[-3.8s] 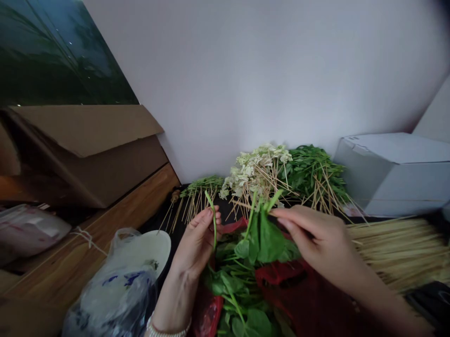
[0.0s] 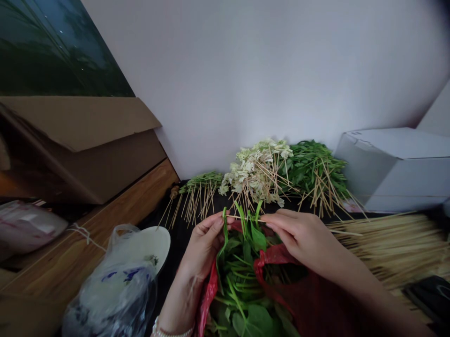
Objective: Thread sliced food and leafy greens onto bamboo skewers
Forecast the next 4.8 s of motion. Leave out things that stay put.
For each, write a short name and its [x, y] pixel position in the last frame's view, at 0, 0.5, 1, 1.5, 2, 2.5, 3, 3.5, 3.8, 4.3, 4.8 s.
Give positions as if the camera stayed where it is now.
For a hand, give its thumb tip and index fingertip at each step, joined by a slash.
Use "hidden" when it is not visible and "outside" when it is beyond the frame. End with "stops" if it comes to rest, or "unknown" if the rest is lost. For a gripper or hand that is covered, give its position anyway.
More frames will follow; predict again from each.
bamboo skewer threaded with leafy greens: [254, 229] [252, 231] [253, 229] [269, 205] [265, 208] [264, 208] [262, 212] stops
small leafy sprig: hidden hidden hidden hidden hidden [216, 250] [104, 275] hidden hidden hidden hidden
long leafy green stem: hidden hidden hidden hidden hidden hidden hidden hidden [242, 259] [227, 247] [178, 256]
left hand: [226, 219]/[227, 212] [230, 223]/[231, 216] [236, 227]/[235, 219] [244, 278]/[250, 281] [241, 266]/[241, 269] [196, 210]/[194, 212] [116, 238]/[125, 242] unknown
right hand: [275, 223]/[261, 228] [274, 225]/[258, 229] [273, 222]/[259, 223] [298, 200]/[284, 195] [292, 203]/[279, 198] [292, 204]/[279, 199] [287, 207]/[275, 202] stops

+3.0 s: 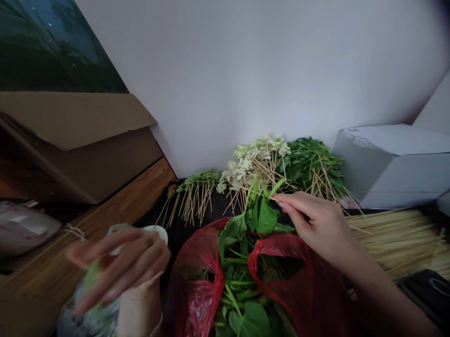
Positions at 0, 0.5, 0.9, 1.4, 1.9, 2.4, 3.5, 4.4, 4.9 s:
bamboo skewer threaded with leafy greens: [259, 210] [258, 211] [258, 211] [259, 211] [259, 211] [253, 224] [250, 229] [261, 202] [278, 187]
long leafy green stem: hidden hidden [240, 257] [224, 246] [172, 256] [222, 253] [222, 254] [234, 230] hidden
right hand: [284, 204]/[272, 200] [283, 205]/[271, 201] [283, 206]/[271, 201] [284, 205]/[271, 200] [283, 206]/[270, 201] [279, 217]/[262, 216] [274, 224]/[256, 226] [292, 198]/[280, 194] [312, 186]/[301, 180]

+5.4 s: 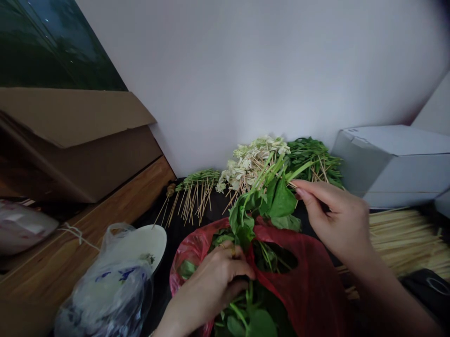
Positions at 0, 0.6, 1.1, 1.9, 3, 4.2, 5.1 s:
bamboo skewer threaded with leafy greens: [271, 195] [264, 203] [245, 230] [242, 231] [260, 200] [241, 233] [239, 232]
thick leafy green stem: [249, 292] [214, 246] [210, 247] [210, 248] hidden hidden hidden
green sprig with oval leaf: hidden hidden hidden hidden [244, 314] [211, 240] [215, 242]
left hand: [250, 282]/[260, 289] [213, 223]/[213, 215] [214, 217]/[212, 212] [217, 221]/[216, 216] [242, 298]/[252, 302] [210, 220]/[206, 215] [216, 223]/[213, 218]
right hand: [302, 192]/[289, 187] [295, 200]/[281, 195] [273, 224]/[254, 224] [273, 226]/[253, 226] [293, 198]/[280, 194] [271, 227]/[253, 228] [272, 226]/[252, 226]

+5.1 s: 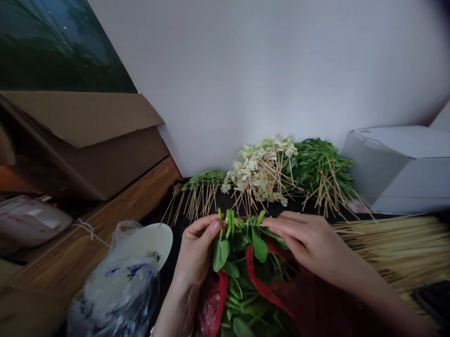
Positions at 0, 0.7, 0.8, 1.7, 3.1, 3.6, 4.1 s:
bamboo skewer threaded with leafy greens: [246, 233] [245, 233] [245, 233] [254, 220] [267, 156] [308, 151] [310, 155]
red plastic bag of greens: [263, 285] [263, 285] [263, 285] [263, 285] [260, 272] [258, 266] [259, 268]
left hand: [223, 223]/[219, 219] [226, 226]/[222, 221] [226, 227]/[222, 222] [248, 235]/[247, 203] [258, 237]/[262, 235] [263, 258]/[266, 245] [259, 257]/[260, 233]
right hand: [281, 228]/[259, 228] [281, 230]/[259, 229] [280, 230]/[259, 230] [280, 218]/[266, 215] [312, 180]/[306, 178] [330, 153]/[331, 154] [333, 162]/[339, 158]

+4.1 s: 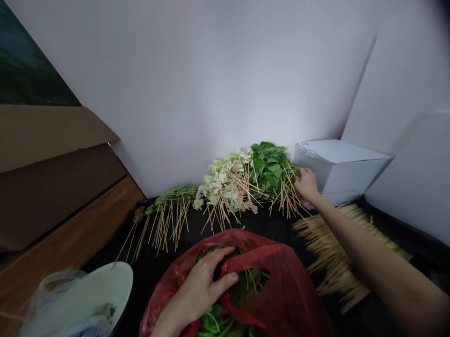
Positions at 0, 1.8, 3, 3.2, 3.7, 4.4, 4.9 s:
curved green stem with broad leaves: hidden hidden [202, 294] [192, 303] [124, 308] [224, 301] [201, 288]
red plastic bag of greens: [236, 288] [239, 330] [251, 318] [250, 319] [239, 327] stops
left hand: [235, 275]/[234, 249] outside [177, 276]/[180, 283] [173, 264]/[179, 273] [120, 263]/[133, 270] [237, 282]/[245, 282] [208, 253]/[206, 248]
right hand: [288, 170]/[291, 167] [272, 303]/[263, 303] [285, 325]/[266, 313] [301, 254]/[288, 253] [319, 228]/[313, 230] [319, 243]/[311, 247] [310, 224]/[299, 209]

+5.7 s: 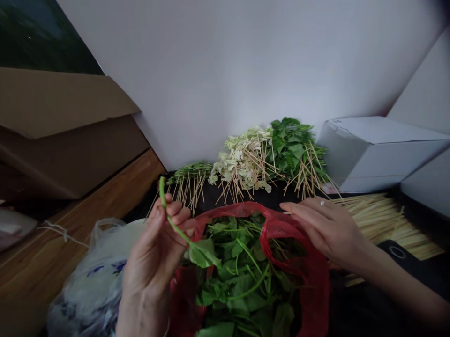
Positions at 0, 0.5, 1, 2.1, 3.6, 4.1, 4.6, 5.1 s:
curved green stem with broad leaves: [187, 238] [207, 263] [220, 270] [228, 268] [228, 269] [232, 268] [233, 269] [235, 270]
bare bamboo skewer: [330, 223] [324, 227] [315, 244] [314, 245] [322, 244] [316, 247] [317, 248] [321, 255]
left hand: [169, 209]/[167, 201] [207, 214]/[209, 211] [235, 237]/[235, 228] [237, 241]/[234, 231] [230, 241]/[235, 231] [235, 239]/[238, 232] [237, 241]/[239, 234] [240, 243]/[242, 238]
right hand: [300, 216]/[284, 207] [294, 222]/[276, 211] [283, 243]/[263, 233] [275, 249]/[256, 235] [285, 242]/[263, 229] [276, 250]/[258, 235] [275, 251]/[257, 235] [275, 255]/[261, 240]

